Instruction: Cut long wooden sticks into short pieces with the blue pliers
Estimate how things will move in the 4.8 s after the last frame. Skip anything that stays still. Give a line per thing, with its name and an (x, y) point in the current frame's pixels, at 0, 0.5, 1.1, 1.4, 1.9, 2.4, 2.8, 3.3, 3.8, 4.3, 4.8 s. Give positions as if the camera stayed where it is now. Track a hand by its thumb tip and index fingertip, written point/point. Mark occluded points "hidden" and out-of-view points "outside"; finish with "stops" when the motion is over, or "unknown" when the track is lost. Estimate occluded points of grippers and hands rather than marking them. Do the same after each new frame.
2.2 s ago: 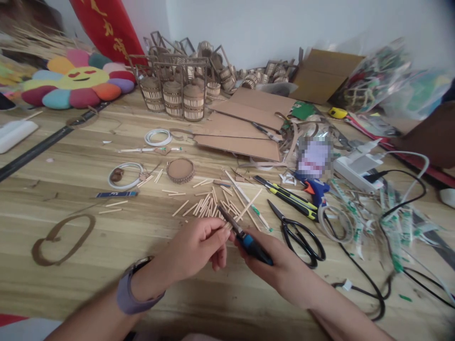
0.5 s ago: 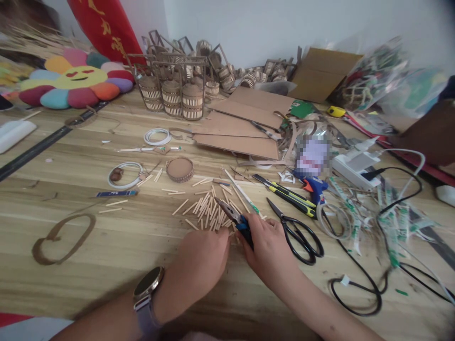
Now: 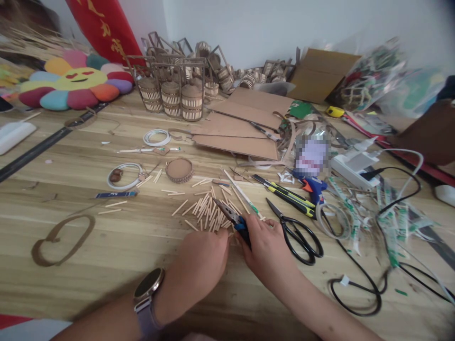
blue-handled pliers: (240, 225) (239, 224) (241, 222) (251, 223) (256, 231) (249, 234) (247, 233) (247, 235) (247, 236) (268, 224) (246, 222)
long wooden stick: hidden hidden hidden (239, 216) (225, 189) (245, 206) (243, 206) (244, 208) (246, 206) (242, 212) (246, 218)
right hand: (242, 231)/(240, 228) (244, 231)/(241, 228) (239, 230)/(237, 222) (245, 227)/(241, 215) (248, 246)/(245, 244) (244, 253)/(235, 242) (244, 254)/(238, 248) (246, 255)/(240, 249) (243, 250)/(239, 247) (254, 223)/(251, 211) (243, 226)/(243, 219)

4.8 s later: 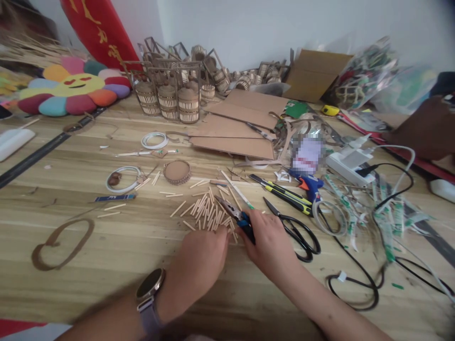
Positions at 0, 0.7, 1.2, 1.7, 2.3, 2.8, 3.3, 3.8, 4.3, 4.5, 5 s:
blue-handled pliers: (244, 222) (265, 215) (240, 231) (236, 232) (232, 233) (267, 214) (257, 238) (247, 235) stops
long wooden stick: (243, 217) (250, 225) hidden hidden hidden (225, 209) (229, 209) (233, 216) stops
short wooden stick: (227, 220) (228, 222) hidden hidden hidden (216, 221) (218, 222) (219, 231) stops
left hand: (224, 236)/(223, 245) (234, 219)/(230, 237) (245, 231)/(239, 245) (239, 239)/(237, 243) (234, 244)/(239, 240) (231, 219)/(228, 232) (231, 220)/(231, 230) (236, 226)/(235, 241) (236, 227)/(236, 242) (236, 228)/(236, 243) (233, 224)/(232, 239)
right hand: (240, 225)/(241, 218) (246, 227)/(248, 219) (232, 243)/(230, 210) (223, 252)/(224, 215) (223, 248)/(222, 222) (254, 227)/(249, 218) (265, 264)/(249, 252) (253, 257)/(242, 250) (254, 262)/(242, 250) (252, 261)/(242, 252) (246, 256)/(238, 247)

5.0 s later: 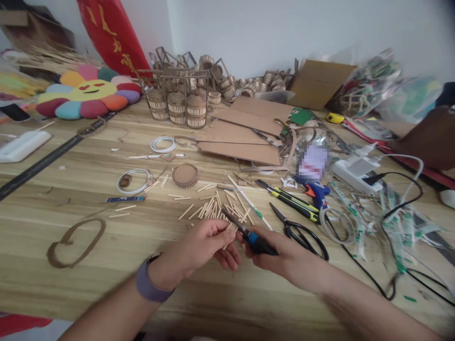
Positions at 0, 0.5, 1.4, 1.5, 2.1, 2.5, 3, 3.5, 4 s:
blue-handled pliers: (253, 240) (257, 239) (252, 239) (252, 239) (267, 225) (250, 230) (267, 230) (255, 231) (274, 211)
long wooden stick: (242, 222) (240, 216) (241, 220) (241, 220) (245, 227) (245, 232) (246, 237) hidden hidden
short wooden stick: (227, 233) (228, 225) (228, 226) (228, 226) (234, 226) (233, 229) (232, 233) (233, 234) (218, 214)
left hand: (244, 229)/(241, 243) (237, 226)/(238, 241) (241, 227)/(239, 242) (241, 228)/(239, 243) (238, 234)/(237, 250) (234, 239)/(235, 246) (243, 223)/(237, 240) (252, 236)/(244, 250) (223, 214)/(223, 231)
right hand: (256, 261)/(247, 252) (261, 266)/(245, 249) (252, 263)/(243, 253) (251, 262)/(243, 253) (254, 226)/(250, 214) (250, 235)/(243, 230) (252, 234)/(252, 237) (241, 238)/(245, 233) (264, 216)/(266, 215)

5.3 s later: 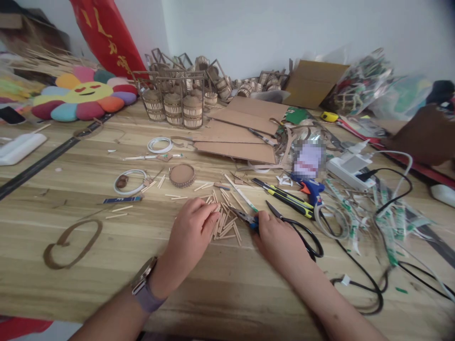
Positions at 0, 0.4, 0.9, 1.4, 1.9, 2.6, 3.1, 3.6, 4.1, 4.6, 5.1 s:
blue-handled pliers: (254, 223) (261, 223) (260, 218) (249, 229) (252, 226) (244, 239) (258, 243) (254, 244) stops
long wooden stick: (250, 223) (253, 215) (249, 213) (228, 199) (207, 179) (221, 188) (237, 203) (242, 216) stops
short wooden stick: (216, 209) (227, 218) (237, 245) (229, 228) (220, 218) (228, 229) (228, 237) (229, 245) (229, 247) (229, 247) (228, 244)
left hand: (215, 211)/(220, 209) (232, 224)/(233, 232) (251, 242)/(248, 252) (236, 220)/(239, 230) (230, 213)/(230, 221) (234, 219)/(235, 228) (240, 230)/(238, 245) (244, 240)/(241, 257) (244, 242)/(241, 259) (242, 243)/(238, 257) (243, 236)/(238, 250)
right hand: (262, 229)/(261, 226) (259, 230)/(255, 233) (246, 220)/(246, 224) (233, 239)/(233, 211) (233, 236)/(237, 228) (243, 256)/(235, 245) (264, 265)/(252, 259) (259, 267)/(246, 261) (258, 271)/(246, 266) (255, 265)/(247, 264) (258, 269)/(245, 261)

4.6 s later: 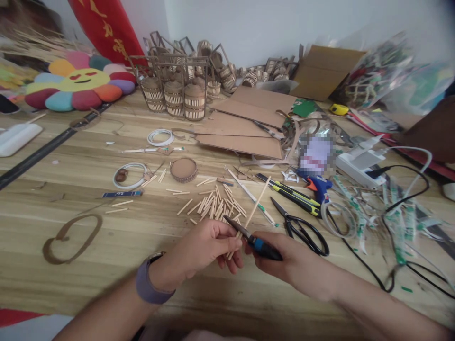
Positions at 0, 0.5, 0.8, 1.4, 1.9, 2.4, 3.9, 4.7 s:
blue-handled pliers: (258, 245) (258, 244) (257, 244) (255, 243) (254, 242) (254, 243) (251, 223) (257, 228)
long wooden stick: (250, 217) (251, 216) (249, 217) (250, 217) (250, 216) (250, 215) (272, 211) (265, 212)
short wooden stick: (233, 245) (233, 242) (231, 243) (230, 240) (231, 237) (232, 237) hidden (233, 226)
left hand: (247, 242)/(243, 255) (249, 235)/(242, 249) (248, 235)/(243, 250) (245, 236)/(238, 253) (243, 238)/(238, 252) (244, 237)/(239, 253) (232, 229)/(229, 243) (247, 223)/(240, 237)
right hand: (260, 264)/(252, 262) (263, 269)/(249, 260) (264, 269)/(254, 264) (259, 267)/(252, 261) (261, 266)/(251, 261) (261, 262)/(251, 260) (245, 223)/(248, 222) (251, 233)/(243, 222)

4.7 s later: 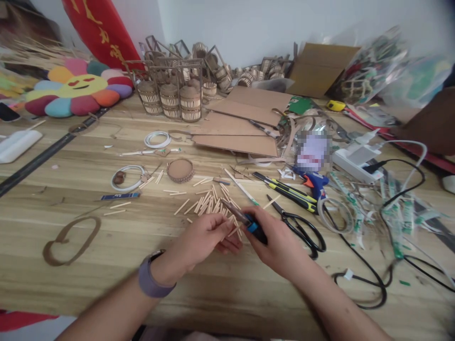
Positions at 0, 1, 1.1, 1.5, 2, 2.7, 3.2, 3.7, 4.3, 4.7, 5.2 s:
blue-handled pliers: (252, 225) (243, 233) (239, 233) (240, 231) (274, 245) (252, 240) (254, 242) (253, 240) (254, 241) (254, 240) (269, 218)
long wooden stick: (260, 210) (236, 204) (236, 204) (236, 202) (234, 207) (242, 221) (243, 222) (243, 221) (242, 222) (243, 221) (243, 215)
short wooden stick: (229, 224) hidden hidden hidden (225, 229) (229, 239) (229, 241) (228, 238) (227, 239) (227, 239) (230, 221)
left hand: (241, 221)/(236, 235) (239, 230)/(239, 233) (239, 233)/(239, 232) (239, 230)/(242, 234) (238, 223)/(238, 235) (246, 234)/(240, 249) (246, 236)/(240, 255) (245, 233)/(238, 246) (244, 229)/(241, 245) (244, 229)/(240, 245) (237, 226)/(230, 239)
right hand: (247, 231)/(239, 220) (229, 243)/(231, 207) (227, 244)/(230, 207) (226, 244)/(232, 206) (267, 253)/(262, 256) (247, 256)/(243, 258) (247, 261)/(243, 263) (249, 257)/(243, 256) (254, 262)/(243, 255) (250, 255)/(245, 252) (259, 216)/(255, 208)

